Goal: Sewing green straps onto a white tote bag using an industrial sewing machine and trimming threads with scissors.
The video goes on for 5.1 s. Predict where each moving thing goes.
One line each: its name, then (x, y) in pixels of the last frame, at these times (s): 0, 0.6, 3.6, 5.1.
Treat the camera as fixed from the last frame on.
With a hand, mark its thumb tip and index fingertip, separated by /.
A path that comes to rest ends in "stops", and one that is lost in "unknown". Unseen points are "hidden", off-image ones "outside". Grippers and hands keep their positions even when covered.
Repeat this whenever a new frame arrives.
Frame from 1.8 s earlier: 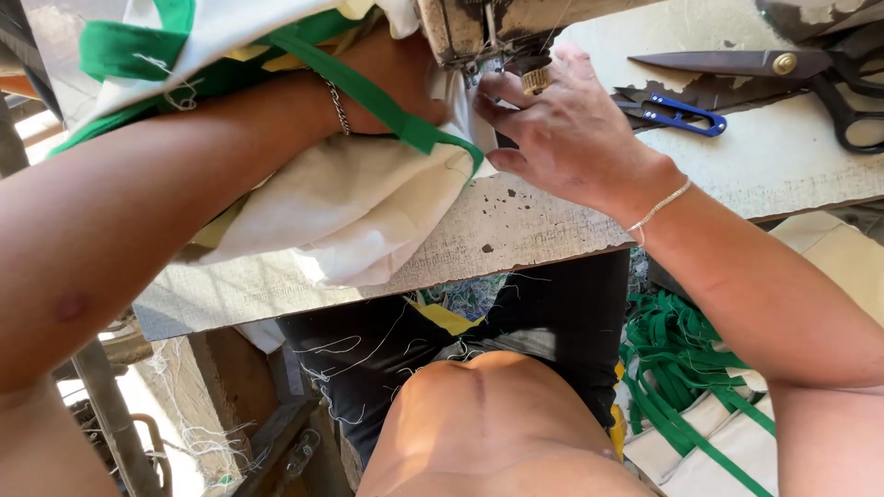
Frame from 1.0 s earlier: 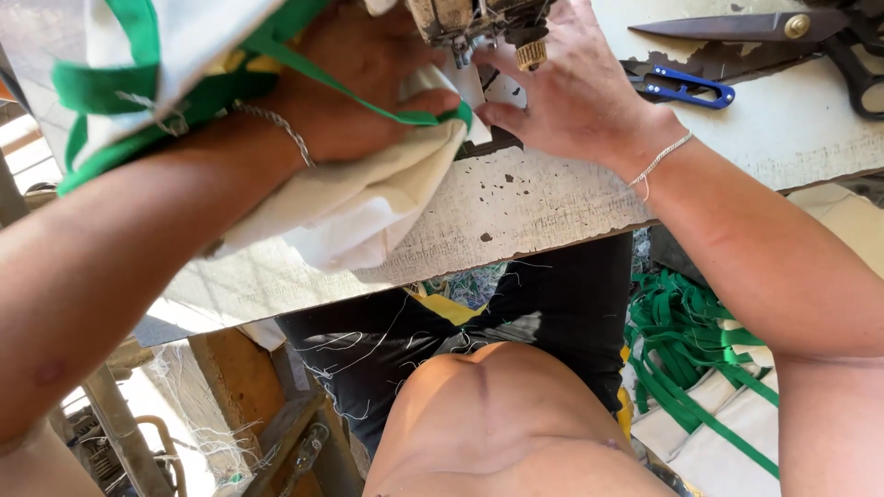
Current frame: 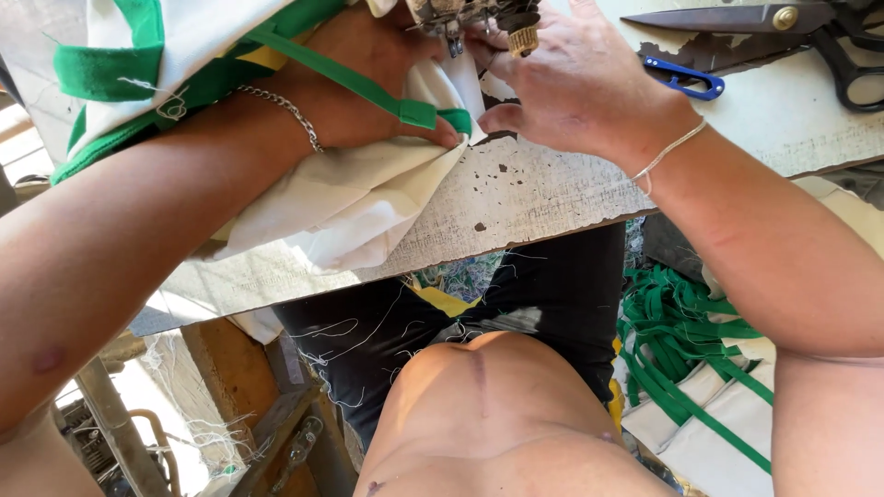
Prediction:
white tote bag with green straps: (269, 104) (269, 107) (260, 91) (257, 74)
left hand: (455, 147)/(443, 53) (458, 155)/(470, 94) (442, 166)/(471, 91) (444, 141)/(448, 80)
right hand: (476, 126)/(486, 57) (486, 112)/(469, 29) unknown

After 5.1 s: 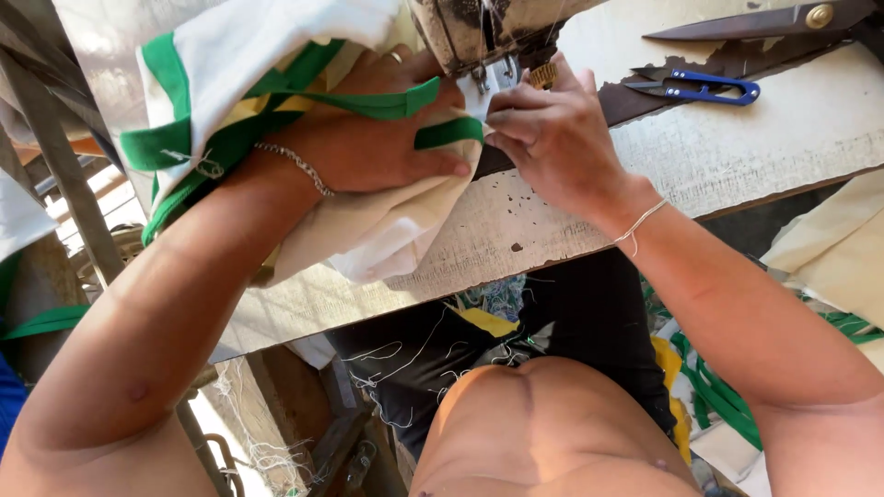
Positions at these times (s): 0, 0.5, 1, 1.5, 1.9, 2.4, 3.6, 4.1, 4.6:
white tote bag with green straps: (297, 117) (298, 132) (298, 110) (309, 120) (315, 105) (290, 97) (307, 126) (314, 140) (316, 137)
left hand: (467, 160)/(468, 102) (405, 175)/(459, 116) (467, 204)/(492, 126) (495, 200)/(487, 132) (500, 180)/(489, 109) (488, 141)/(470, 94) (457, 142)/(463, 142) (464, 142)/(469, 143) (467, 136)/(473, 123)
right hand: (477, 122)/(483, 128) (478, 151)/(484, 147) (496, 168)/(494, 143) (508, 172)/(504, 145) (509, 141)/(493, 110) (498, 120)/(485, 83) (504, 118)/(496, 99) (515, 98)/(490, 99) (518, 88)/(490, 87)

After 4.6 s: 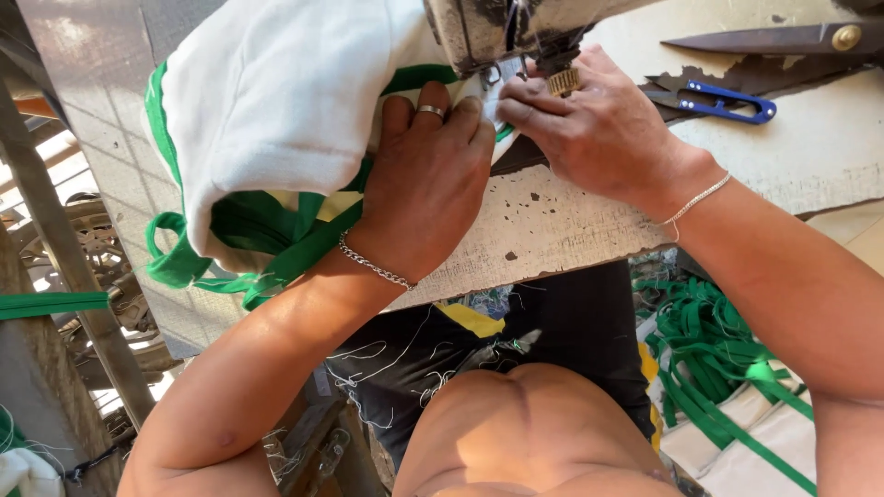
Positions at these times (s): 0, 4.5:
white tote bag with green straps: (304, 138) (150, 103)
left hand: (469, 147)/(476, 134) (338, 133)/(339, 130)
right hand: (527, 101)/(497, 97) outside

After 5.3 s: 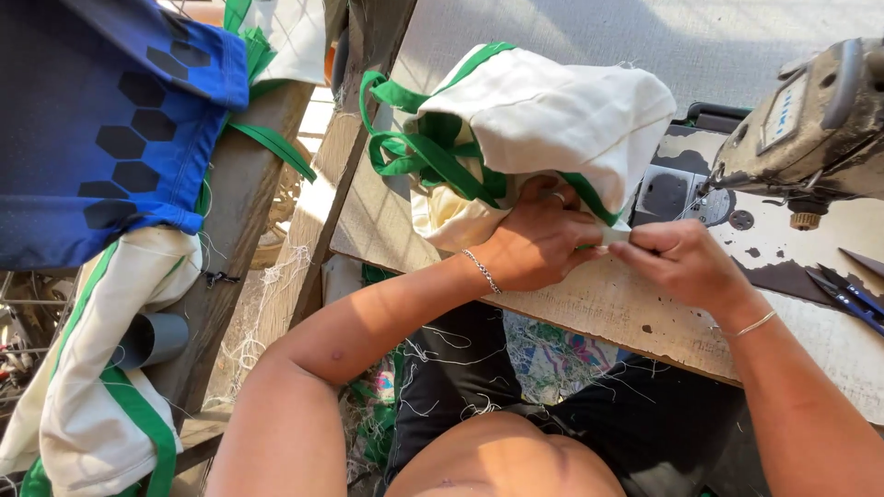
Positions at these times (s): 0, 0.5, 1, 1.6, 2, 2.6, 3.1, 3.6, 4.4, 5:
white tote bag with green straps: (518, 145) (463, 186) (442, 292) (471, 279) (476, 292) (487, 292) (499, 271) (500, 301) (485, 297) (495, 298)
blue thread snips: (845, 294) (845, 294) (845, 294) (845, 294) (845, 294) (658, 290) (520, 286) (528, 292) (534, 274) (562, 322)
left hand: (602, 253)/(580, 249) (424, 225)/(403, 230) (348, 330)/(350, 271) (443, 263)/(430, 216) (489, 215)/(501, 191) (484, 237)/(497, 207) (495, 221)/(487, 220) (505, 235)/(486, 223) (497, 215)/(480, 211) (534, 298)/(522, 301)
right hand: (612, 250)/(662, 267) (540, 277)/(590, 180) (522, 306)/(466, 240) (558, 288)/(547, 224) (608, 277)/(616, 261) (677, 274)/(668, 286) (499, 290)/(510, 267) (516, 298)/(526, 270) (513, 272)/(533, 256) (536, 310)/(551, 311)

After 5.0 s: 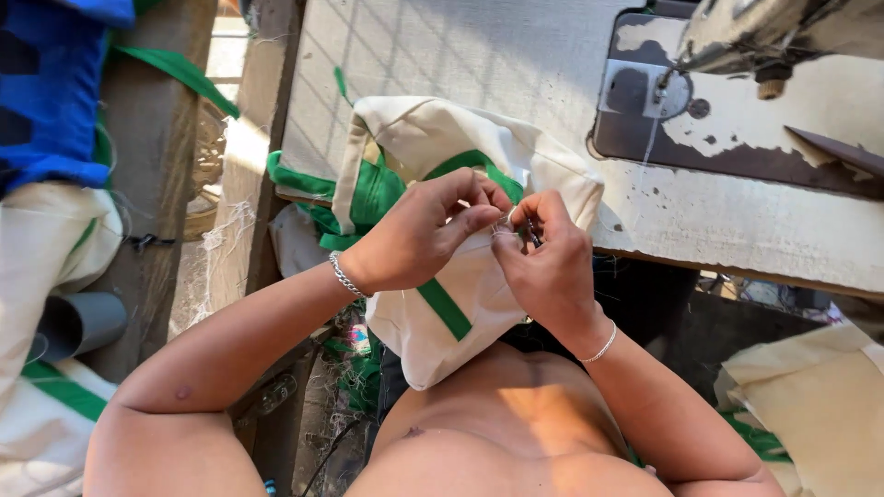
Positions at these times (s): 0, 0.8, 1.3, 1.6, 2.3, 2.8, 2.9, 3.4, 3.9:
white tote bag with green straps: (456, 228) (464, 247) (462, 247) (468, 249) (476, 235) (476, 235) (476, 235) (461, 229) (460, 236)
blue thread snips: (532, 232) (590, 232) (598, 255) (580, 257) (608, 249) (758, 150) (751, 141) (773, 151) (773, 151)
left hand: (502, 211)/(489, 217) (543, 258)/(527, 250) (546, 251)/(538, 252) (550, 253)/(524, 254) (504, 234)/(490, 237) (294, 237)/(285, 232) (328, 235)/(309, 212) (148, 190)/(175, 206) (396, 117)/(373, 100)
right hand: (503, 226)/(518, 224) (554, 252)/(559, 238) (589, 261)/(586, 230) (589, 270)/(590, 245) (607, 268)/(611, 236) (741, 158)/(790, 119) (728, 157)/(770, 123) (520, 236)/(542, 199) (530, 329)/(533, 289)

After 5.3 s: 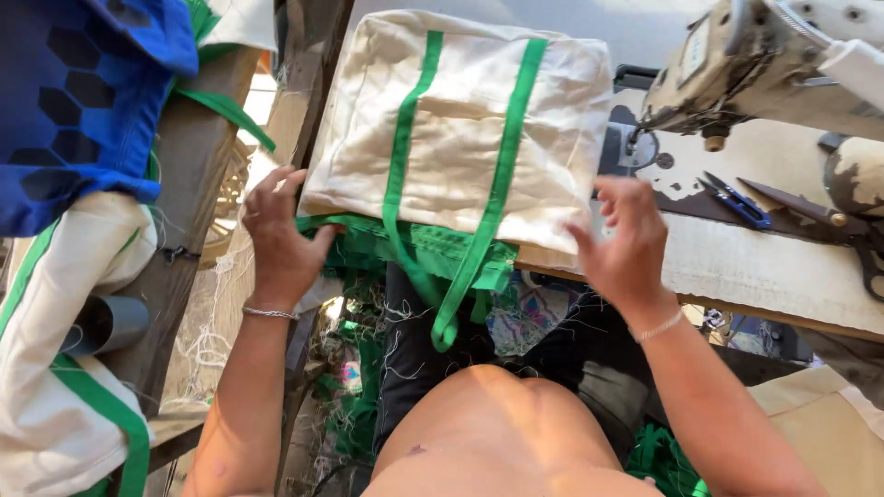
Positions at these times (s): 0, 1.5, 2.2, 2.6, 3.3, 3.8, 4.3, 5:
white tote bag with green straps: (463, 145) (466, 162) (469, 161) (470, 163) (461, 164) (461, 152) (485, 154) (496, 154)
left hand: (338, 226)/(305, 174) (338, 171)/(334, 208) (357, 158)/(349, 188) (357, 187)/(356, 159) (391, 174)/(375, 185) (414, 170)/(413, 187) (476, 201)/(487, 201) (541, 104)/(516, 84)
right hand: (557, 222)/(592, 187) (566, 168)/(604, 202) (554, 148)/(558, 171) (560, 172)/(567, 192) (535, 162)/(551, 158) (511, 202)/(519, 169) (720, 211)/(747, 184) (532, 178)/(548, 148)

